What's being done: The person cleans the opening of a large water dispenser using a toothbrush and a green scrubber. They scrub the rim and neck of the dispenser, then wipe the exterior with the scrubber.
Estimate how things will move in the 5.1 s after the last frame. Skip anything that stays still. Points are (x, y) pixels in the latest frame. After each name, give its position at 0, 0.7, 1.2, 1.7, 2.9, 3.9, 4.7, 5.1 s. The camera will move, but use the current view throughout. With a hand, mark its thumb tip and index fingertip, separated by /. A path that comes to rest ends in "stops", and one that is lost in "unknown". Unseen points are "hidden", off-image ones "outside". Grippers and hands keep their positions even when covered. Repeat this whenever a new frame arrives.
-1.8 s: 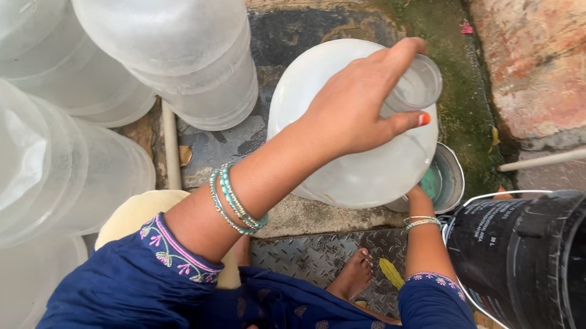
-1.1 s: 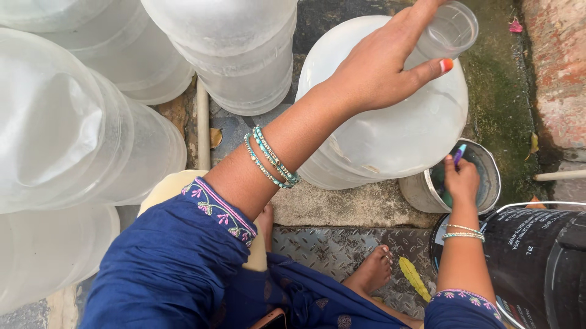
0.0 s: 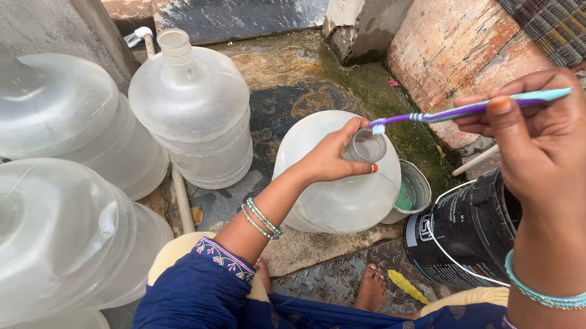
purple and teal toothbrush: (469, 110) (396, 164) (392, 171) (404, 176) (394, 180) (372, 177) stops
large translucent water jug: (336, 172) (350, 186) (353, 187) (355, 189) (357, 189) (339, 202) (332, 198) (332, 198)
left hand: (374, 170)/(371, 129) (385, 199)/(392, 153) (386, 202)/(395, 156) (384, 212)/(400, 168) (390, 209)/(403, 165) (384, 204)/(376, 171) (300, 253)/(276, 239) (275, 236)/(260, 231)
right hand: (496, 101)/(504, 101) (404, 143)/(406, 146) (396, 154)/(399, 158) (414, 159)/(415, 166) (399, 159)/(399, 168) (379, 170)/(378, 168) (366, 170)/(372, 168) (368, 170)/(372, 170)

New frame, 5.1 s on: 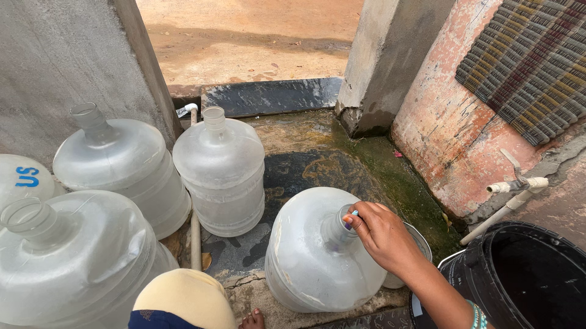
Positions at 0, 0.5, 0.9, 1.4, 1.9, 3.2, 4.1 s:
purple and teal toothbrush: (351, 220) (349, 222) (348, 215) (349, 227) (365, 217) (407, 205) (363, 226)
left hand: (273, 284)/(260, 277) (261, 286)/(256, 281) outside/(297, 318) (353, 250)/(363, 220) (360, 242)/(367, 217) (351, 236)/(360, 214) (358, 264)/(373, 238)
right hand: (347, 217)/(353, 219) (344, 218)/(354, 223) (343, 214)/(349, 211) (350, 218)/(349, 217) (379, 203)/(377, 208) (445, 183)/(432, 194) (365, 208)/(363, 216)

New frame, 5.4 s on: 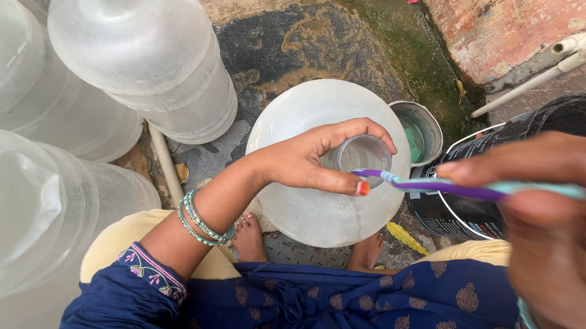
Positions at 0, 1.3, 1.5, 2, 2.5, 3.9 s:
purple and teal toothbrush: (458, 188) (391, 155) (389, 160) (378, 148) (396, 157) (413, 164)
large translucent water jug: (328, 163) (334, 175) (339, 175) (335, 163) (335, 165) (333, 159)
left hand: (361, 191)/(388, 152) (383, 194)/(405, 158) (385, 191)/(402, 142) (370, 183)/(386, 125) (376, 199)/(400, 142) (374, 189)/(400, 137)
right hand: (450, 179)/(433, 177) (436, 116)/(410, 132) (424, 120)/(401, 136) (397, 124)/(378, 131) (423, 117)/(400, 129) (458, 147)/(431, 149)

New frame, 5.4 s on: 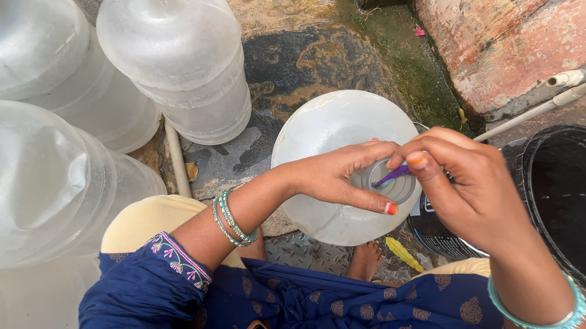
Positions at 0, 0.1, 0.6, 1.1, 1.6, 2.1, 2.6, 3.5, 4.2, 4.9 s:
purple and teal toothbrush: (394, 175) (439, 185) (381, 186) (380, 186) (396, 165) (403, 160) (398, 158) (487, 197) (402, 164) (438, 172)
left hand: (387, 212)/(409, 169) (388, 215)/(414, 172) (381, 219)/(410, 175) (377, 239)/(398, 202) (394, 212)/(416, 157) (390, 203)/(411, 158) (345, 220)/(383, 130) (361, 188)/(387, 133) (378, 197)/(390, 137) (379, 201)/(394, 142)
right hand: (412, 150)/(400, 159) (474, 180)/(447, 181) (378, 180)/(376, 176) (376, 186)/(381, 185) (426, 141)/(404, 149) (448, 142)/(419, 147) (422, 134)/(403, 145) (526, 191)/(487, 179) (427, 151)/(418, 146) (495, 157)/(475, 151)

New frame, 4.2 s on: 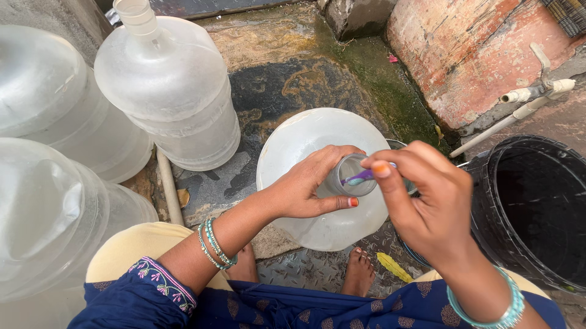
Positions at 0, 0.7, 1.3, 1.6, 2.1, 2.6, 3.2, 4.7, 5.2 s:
purple and teal toothbrush: (364, 175) (394, 180) (438, 208) (366, 176) (364, 183) (359, 188) (371, 195) (400, 209) (381, 191)
large translucent water jug: (325, 179) (327, 181) (330, 182) (331, 183) (328, 186) (329, 184) (332, 188) (347, 197) (339, 188)
left hand: (354, 208)/(361, 154) (355, 211)/(366, 158) (353, 209)/(367, 163) (350, 203)/(365, 162) (354, 203)/(371, 167) (351, 201)/(370, 168) (356, 207)/(378, 175) (377, 222)/(391, 185) (367, 204)/(379, 160)
right hand: (382, 163)/(377, 159) (435, 164)/(422, 161) (473, 190)/(447, 187) (379, 161)/(371, 165) (367, 163)/(363, 169) (357, 169)/(357, 177) (375, 180)/(372, 186) (420, 217)/(413, 203) (391, 192)/(388, 187)

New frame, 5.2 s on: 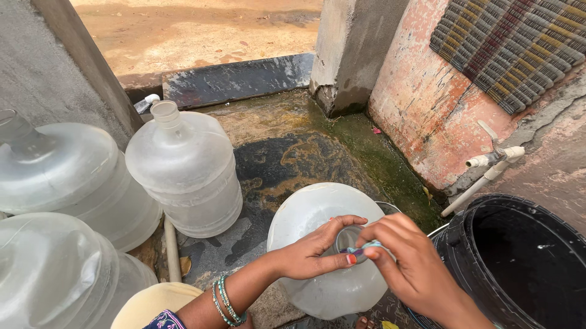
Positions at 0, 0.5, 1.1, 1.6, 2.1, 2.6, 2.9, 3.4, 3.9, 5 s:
purple and teal toothbrush: (361, 249) (352, 255) (358, 256) (356, 251) (357, 246) (349, 241) (352, 238) (358, 250) (364, 252) (347, 261)
large translucent water jug: (329, 249) (325, 253) (326, 250) (324, 248) (328, 248) (315, 245) (315, 246) (317, 251) (317, 254) (316, 258)
left hand: (353, 263)/(361, 222) (349, 270)/(361, 232) (348, 273)/(365, 235) (347, 269)/(363, 233) (359, 285)/(363, 232) (344, 273)/(355, 223) (344, 264)/(361, 221) (346, 274)/(365, 233) (348, 287)/(367, 243) (349, 307)/(365, 264)
right hand: (368, 249)/(368, 246) (353, 254)/(356, 256) (365, 256)/(366, 259) (360, 246)/(362, 248) (360, 233)/(359, 239) (357, 234)/(353, 234) (360, 224)/(355, 226) (368, 237)/(365, 240) (375, 244)/(370, 249) (340, 264)/(350, 262)

